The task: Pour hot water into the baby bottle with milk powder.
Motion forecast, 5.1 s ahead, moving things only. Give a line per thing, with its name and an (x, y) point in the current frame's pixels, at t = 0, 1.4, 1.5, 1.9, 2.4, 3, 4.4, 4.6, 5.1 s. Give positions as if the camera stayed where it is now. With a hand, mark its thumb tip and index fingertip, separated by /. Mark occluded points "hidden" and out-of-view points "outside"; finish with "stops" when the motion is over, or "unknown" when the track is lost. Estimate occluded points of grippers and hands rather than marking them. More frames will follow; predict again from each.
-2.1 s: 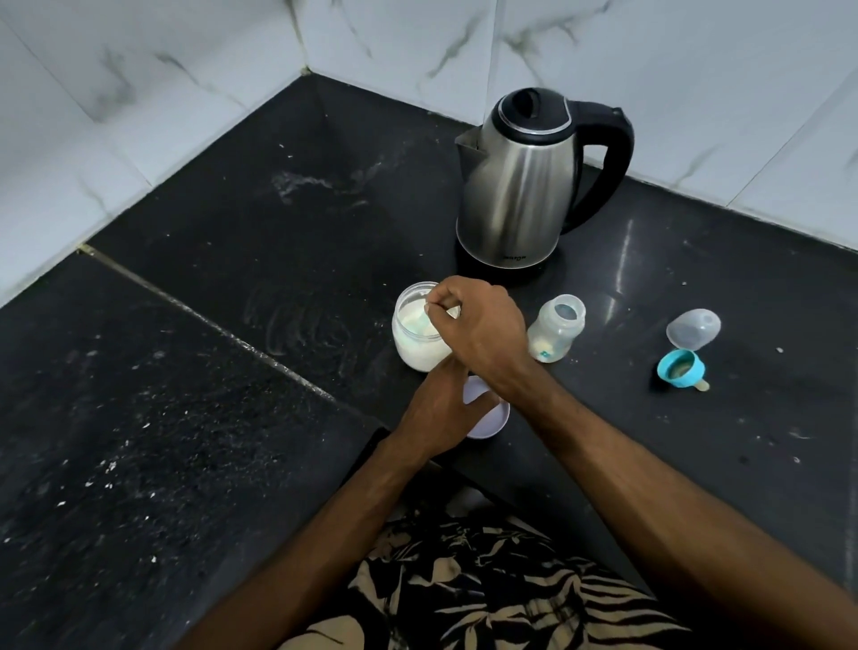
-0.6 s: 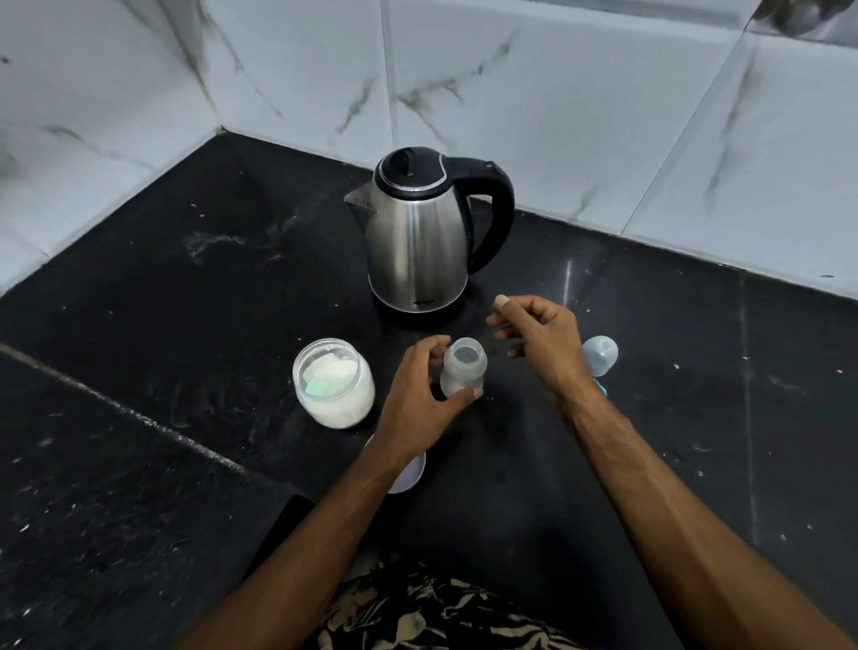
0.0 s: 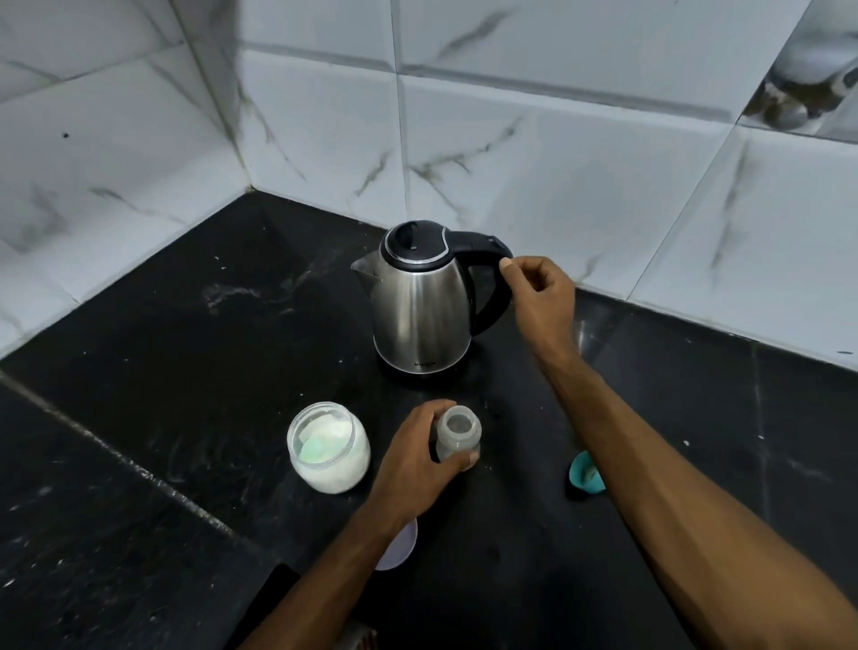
steel electric kettle: (422, 303) (437, 301) (447, 295) (500, 321) (530, 344) (548, 354) (562, 358) stops
clear baby bottle: (457, 437) (448, 426) (448, 426) (437, 417) (432, 397) (437, 394) (446, 399) stops
left hand: (476, 453)/(460, 411) (465, 445)/(452, 403) (465, 444)/(451, 403) (458, 428)/(433, 391) (452, 410)/(423, 370) (455, 407)/(429, 367) (466, 415)/(441, 372) stops
right hand: (506, 263)/(504, 269) (496, 226)/(525, 281) (510, 214)/(541, 272) (577, 214)/(609, 281) (572, 249)/(629, 288) (556, 265)/(607, 287) (542, 282)/(617, 290) (541, 284)/(618, 291) (538, 286)/(607, 292)

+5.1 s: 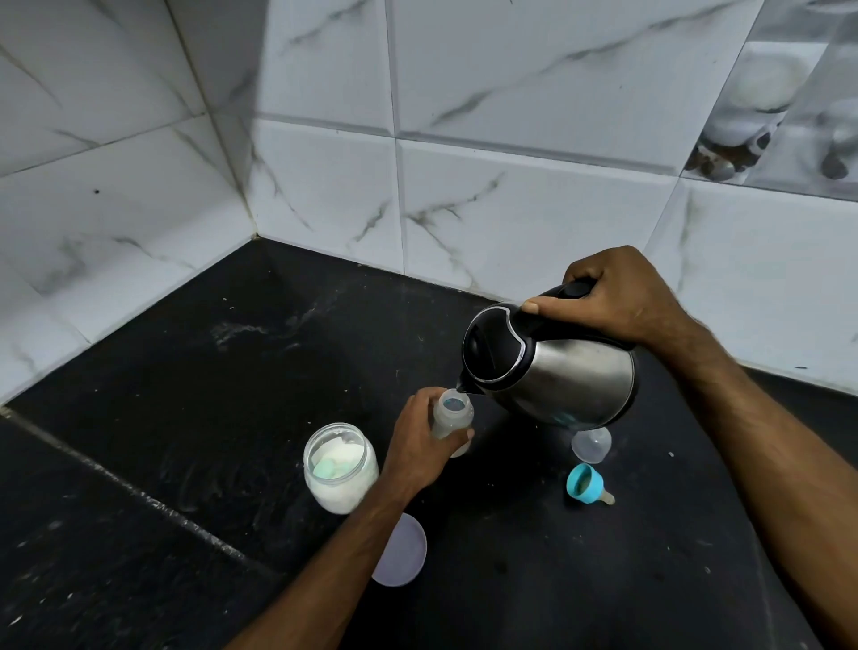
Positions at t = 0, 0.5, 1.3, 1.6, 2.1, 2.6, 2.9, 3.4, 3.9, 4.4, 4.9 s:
right hand: (528, 304)/(586, 311) (525, 310)/(584, 313) (521, 314)/(580, 318) stops

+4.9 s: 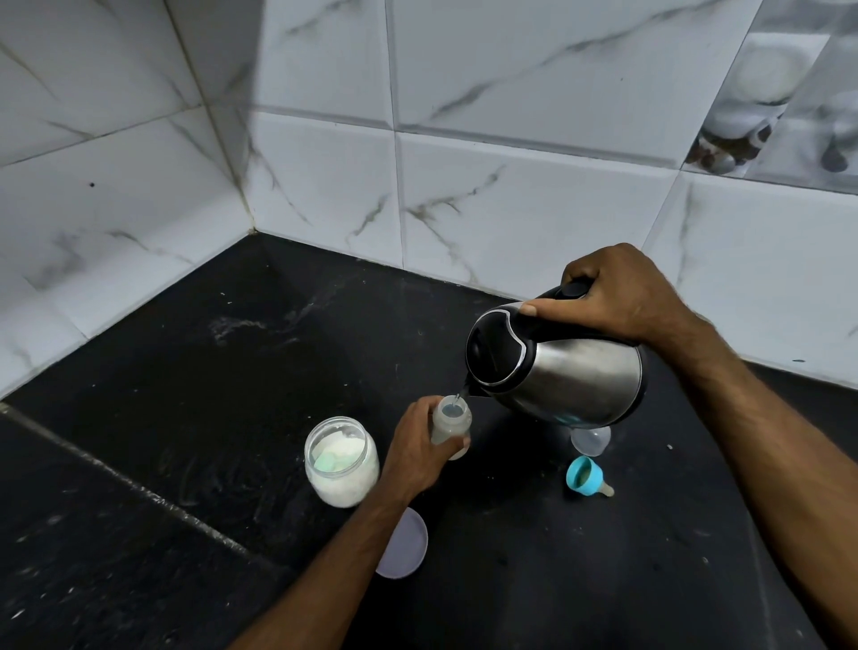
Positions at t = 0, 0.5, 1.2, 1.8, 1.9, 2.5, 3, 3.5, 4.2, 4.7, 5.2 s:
right hand: (523, 309)/(585, 312) (524, 307)/(580, 311) (526, 306)/(585, 311) (526, 302)/(587, 305) (526, 302)/(587, 306) (526, 303)/(585, 306) (528, 299)/(584, 306) (526, 303)/(583, 307) (522, 307)/(582, 312) (520, 307)/(584, 308) (547, 276)/(604, 298)

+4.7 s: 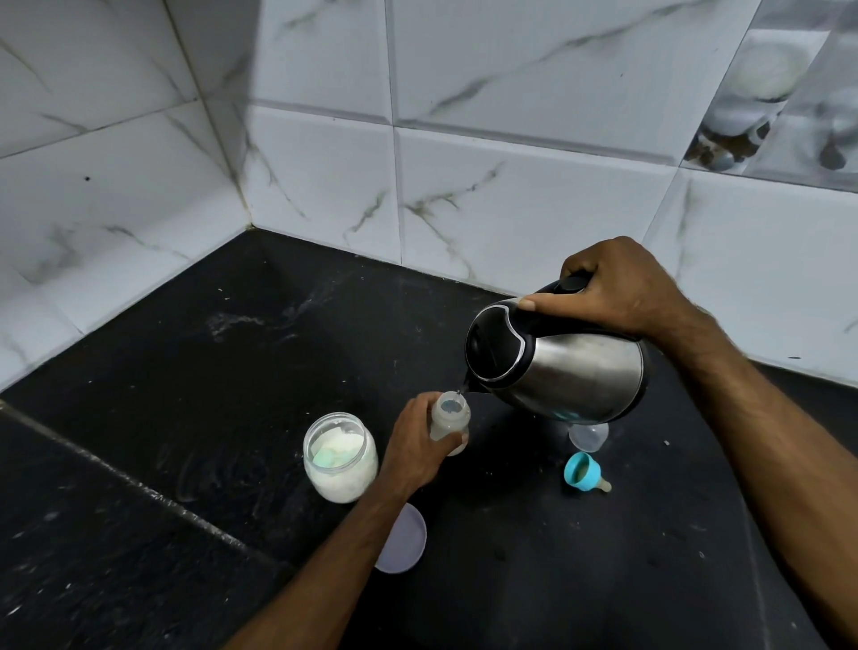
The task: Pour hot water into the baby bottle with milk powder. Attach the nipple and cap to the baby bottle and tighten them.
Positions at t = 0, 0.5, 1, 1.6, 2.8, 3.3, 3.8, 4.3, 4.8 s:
steel electric kettle: (558, 363) (547, 361) (479, 329) (419, 338) stops
clear baby bottle: (450, 421) (449, 420) (449, 422) (449, 422) (458, 433) (468, 441) (466, 442) (463, 450) (464, 453)
nipple with teal screw ring: (585, 472) (585, 472) (585, 472) (585, 472) (585, 472) (580, 479) (504, 459) (460, 435) (455, 434)
left hand: (465, 435)/(447, 398) (464, 434)/(446, 399) (465, 436)/(447, 402) (468, 437)/(452, 401) (475, 447)/(459, 413) (483, 457)/(468, 419) stops
right hand: (520, 302)/(583, 304) (547, 272)/(603, 294) (521, 251)/(565, 300) (461, 271)/(492, 315) (547, 439)/(560, 427) (570, 492)/(571, 451) (489, 463)/(499, 417) (459, 440)/(453, 410) (463, 442)/(451, 392)

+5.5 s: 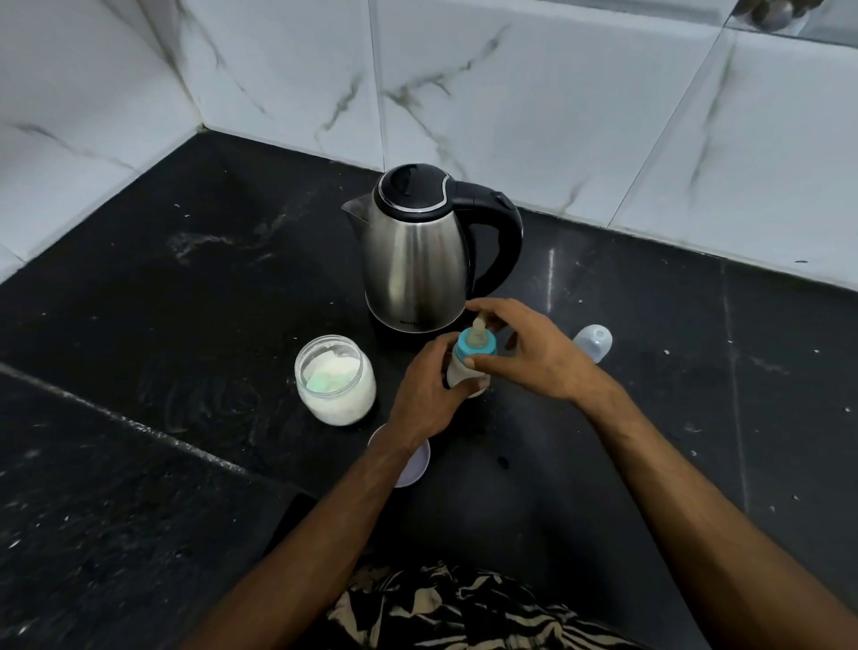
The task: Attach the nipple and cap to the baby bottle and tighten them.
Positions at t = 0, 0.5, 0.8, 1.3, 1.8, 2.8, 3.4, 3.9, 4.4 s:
right hand: (468, 362)/(467, 304) (469, 366)/(466, 310) (470, 366)/(469, 311) (479, 356)/(478, 296) (471, 369)/(470, 312) (466, 373)/(473, 328) (471, 371)/(475, 329) (467, 371)/(483, 335) (462, 372)/(480, 324)

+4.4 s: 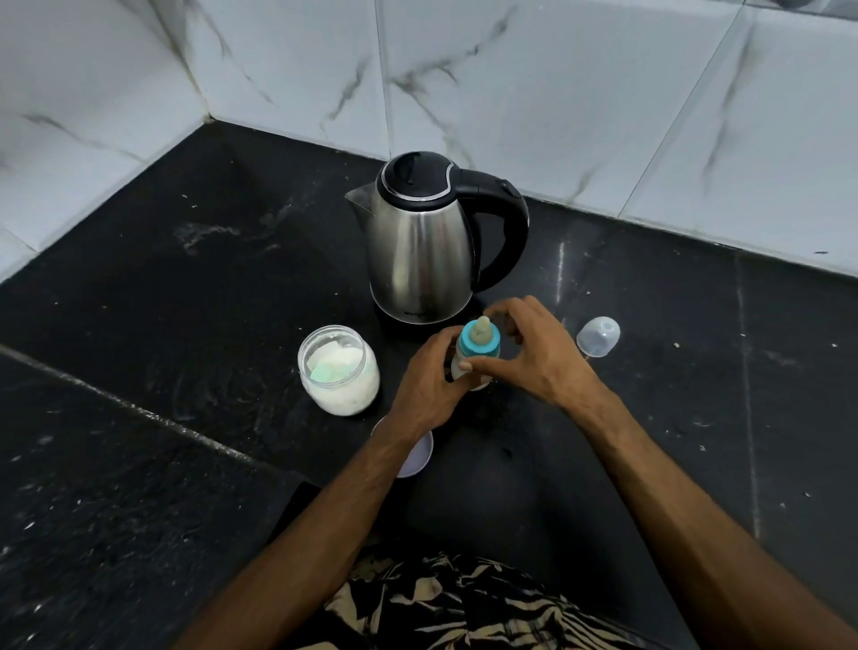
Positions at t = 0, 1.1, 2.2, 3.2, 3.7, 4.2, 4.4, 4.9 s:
clear dome bottle cap: (598, 336) (598, 336) (598, 336) (598, 336) (598, 336) (598, 336) (598, 336) (590, 303)
right hand: (465, 364)/(484, 315) (466, 359)/(484, 324) (464, 356)/(483, 322) (455, 352)/(480, 321) (454, 350)/(479, 322) (523, 311)/(533, 301) (568, 317)/(587, 299) (567, 312)/(606, 279)

